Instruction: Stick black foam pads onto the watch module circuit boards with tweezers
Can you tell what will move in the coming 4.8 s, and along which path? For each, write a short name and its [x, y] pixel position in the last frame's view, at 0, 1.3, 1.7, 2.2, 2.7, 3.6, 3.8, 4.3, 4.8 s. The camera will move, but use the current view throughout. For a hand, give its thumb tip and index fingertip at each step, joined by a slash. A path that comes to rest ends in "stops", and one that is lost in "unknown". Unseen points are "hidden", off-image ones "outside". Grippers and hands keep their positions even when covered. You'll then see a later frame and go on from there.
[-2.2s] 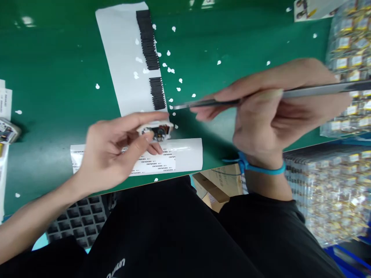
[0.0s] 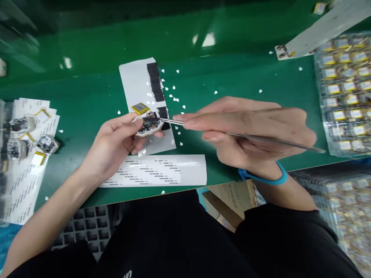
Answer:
metal tweezers: [241, 135] hidden [206, 152] [203, 159] [199, 166] [204, 149] [217, 132] [224, 135] [198, 153]
white watch module with yellow battery: [149, 124] [146, 129] [148, 128] [147, 123] [116, 103] [51, 63] stops
white watch module with yellow battery: [22, 124] [22, 124] [22, 124] [22, 124] [13, 101] [6, 84] [32, 59] [149, 122] [166, 139]
left hand: [150, 122]/[153, 126] [147, 132]/[133, 140] [149, 131]/[140, 137] [157, 127]/[144, 125] unknown

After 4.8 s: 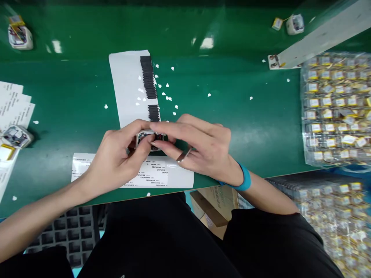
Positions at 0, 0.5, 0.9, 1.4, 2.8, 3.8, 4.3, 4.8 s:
metal tweezers: [184, 155] [178, 156] [184, 147] [177, 157] [190, 130] [208, 157] [198, 144] [200, 144]
white watch module with yellow battery: [148, 140] [145, 138] [142, 139] [146, 143] [147, 150] [155, 174] [152, 151] [154, 150]
left hand: [155, 136]/[162, 137] [146, 134]/[160, 129] [143, 131]/[156, 131] [151, 129]/[154, 143] [158, 163]/[157, 149] [167, 178]/[169, 175] [155, 162]/[170, 142] [155, 161]/[165, 141]
right hand: [156, 139]/[154, 133] [155, 139]/[151, 135] [161, 133]/[153, 137] [172, 130]/[157, 131] [162, 137]/[161, 148] [198, 152]/[188, 160] [180, 143]/[174, 147] [178, 143]/[173, 146]

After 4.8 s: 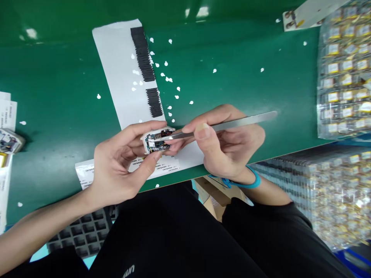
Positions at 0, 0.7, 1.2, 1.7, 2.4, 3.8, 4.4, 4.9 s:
metal tweezers: [216, 127] [228, 131] [203, 106] [204, 103] [267, 71] [190, 136] [193, 130] [188, 123]
white watch module with yellow battery: [159, 141] [156, 142] [149, 121] [149, 120] [45, 58] [126, 116] [118, 101] outside
left hand: [163, 153]/[172, 128] [152, 142]/[169, 127] [146, 122]/[156, 117] [148, 120]/[153, 118] [71, 78]/[63, 71] [135, 117]/[124, 116] [134, 110]/[118, 107] [27, 61]/[2, 32]
right hand: [188, 129]/[182, 133] [203, 127]/[187, 129] [184, 114]/[174, 112] [187, 108]/[179, 112] [222, 79]/[215, 78] [158, 142]/[149, 144] [164, 134]/[146, 135] [170, 128]/[148, 122]

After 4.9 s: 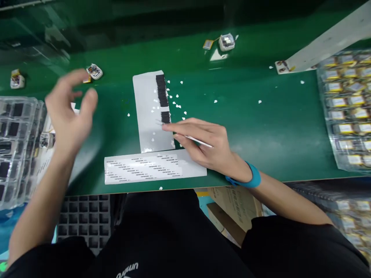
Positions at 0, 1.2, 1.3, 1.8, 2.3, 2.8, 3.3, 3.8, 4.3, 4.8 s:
metal tweezers: [187, 135] [177, 120] [179, 121] [179, 125] [215, 50] [225, 17] [210, 65] [203, 81] [205, 80] [188, 100]
white watch module with yellow battery: [227, 42] [227, 42] [227, 42] [227, 42] [227, 42] [202, 41] [188, 83] [185, 96] [186, 96] [166, 128]
long white sheet of printed stickers: [155, 166] [151, 149] [150, 148] [155, 157] [150, 154] stops
left hand: [101, 94]/[94, 81] [142, 155]/[146, 143] [142, 152]/[146, 140] [150, 161]/[157, 147] [157, 150]/[162, 139] [160, 159]/[169, 145] [159, 156]/[167, 147] [166, 168]/[167, 152] [165, 154]/[167, 135] [172, 136]/[172, 122]
right hand: [174, 137]/[160, 131] [177, 124]/[165, 121] [177, 126]/[168, 125] [178, 129]/[173, 132] [205, 61]/[190, 69] [196, 47]/[198, 49] [185, 90]/[192, 95] [184, 105]/[187, 105] [183, 107]/[190, 109] [171, 133]/[174, 136]

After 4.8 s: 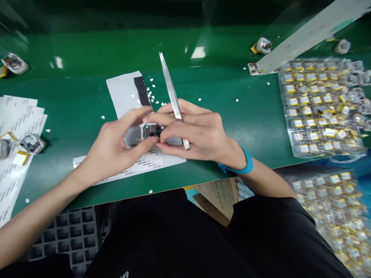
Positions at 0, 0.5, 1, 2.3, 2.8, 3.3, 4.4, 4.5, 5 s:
metal tweezers: [173, 99] [175, 100] [169, 110] [166, 103] [164, 109] [167, 108] [171, 119] [168, 124] [209, 106]
white watch module with yellow battery: [151, 131] [137, 134] [136, 137] [143, 141] [144, 143] [141, 144] [145, 145] [147, 149] [134, 134]
left hand: [158, 138]/[157, 123] [147, 130]/[147, 137] [147, 136]/[147, 136] [147, 140]/[143, 137] [145, 144]/[142, 138] [147, 144]/[143, 141] [146, 144]/[143, 146] [146, 148]/[145, 143] [127, 133]/[137, 123]
right hand: [157, 135]/[160, 138] [154, 144]/[145, 131] [153, 140]/[145, 138] [161, 133]/[150, 130] [159, 137]/[153, 135] [159, 139]/[151, 132] [155, 141]/[150, 139] [149, 143]/[150, 145] [158, 135]/[165, 142]

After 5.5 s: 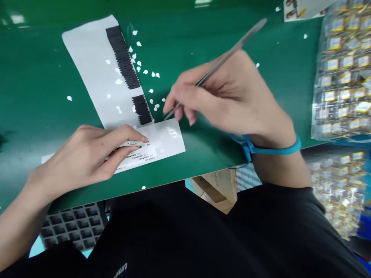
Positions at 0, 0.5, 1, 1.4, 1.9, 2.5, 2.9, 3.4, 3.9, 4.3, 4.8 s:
metal tweezers: [187, 96] [167, 110] [160, 112] [179, 82] [172, 90] [164, 98] [198, 63] [180, 83] [182, 82] [178, 86] [180, 84]
white watch module with yellow battery: [130, 144] [132, 144] [130, 144] [128, 144] [134, 146] [137, 148] [121, 128] [130, 133] [131, 131] [132, 133] [135, 132]

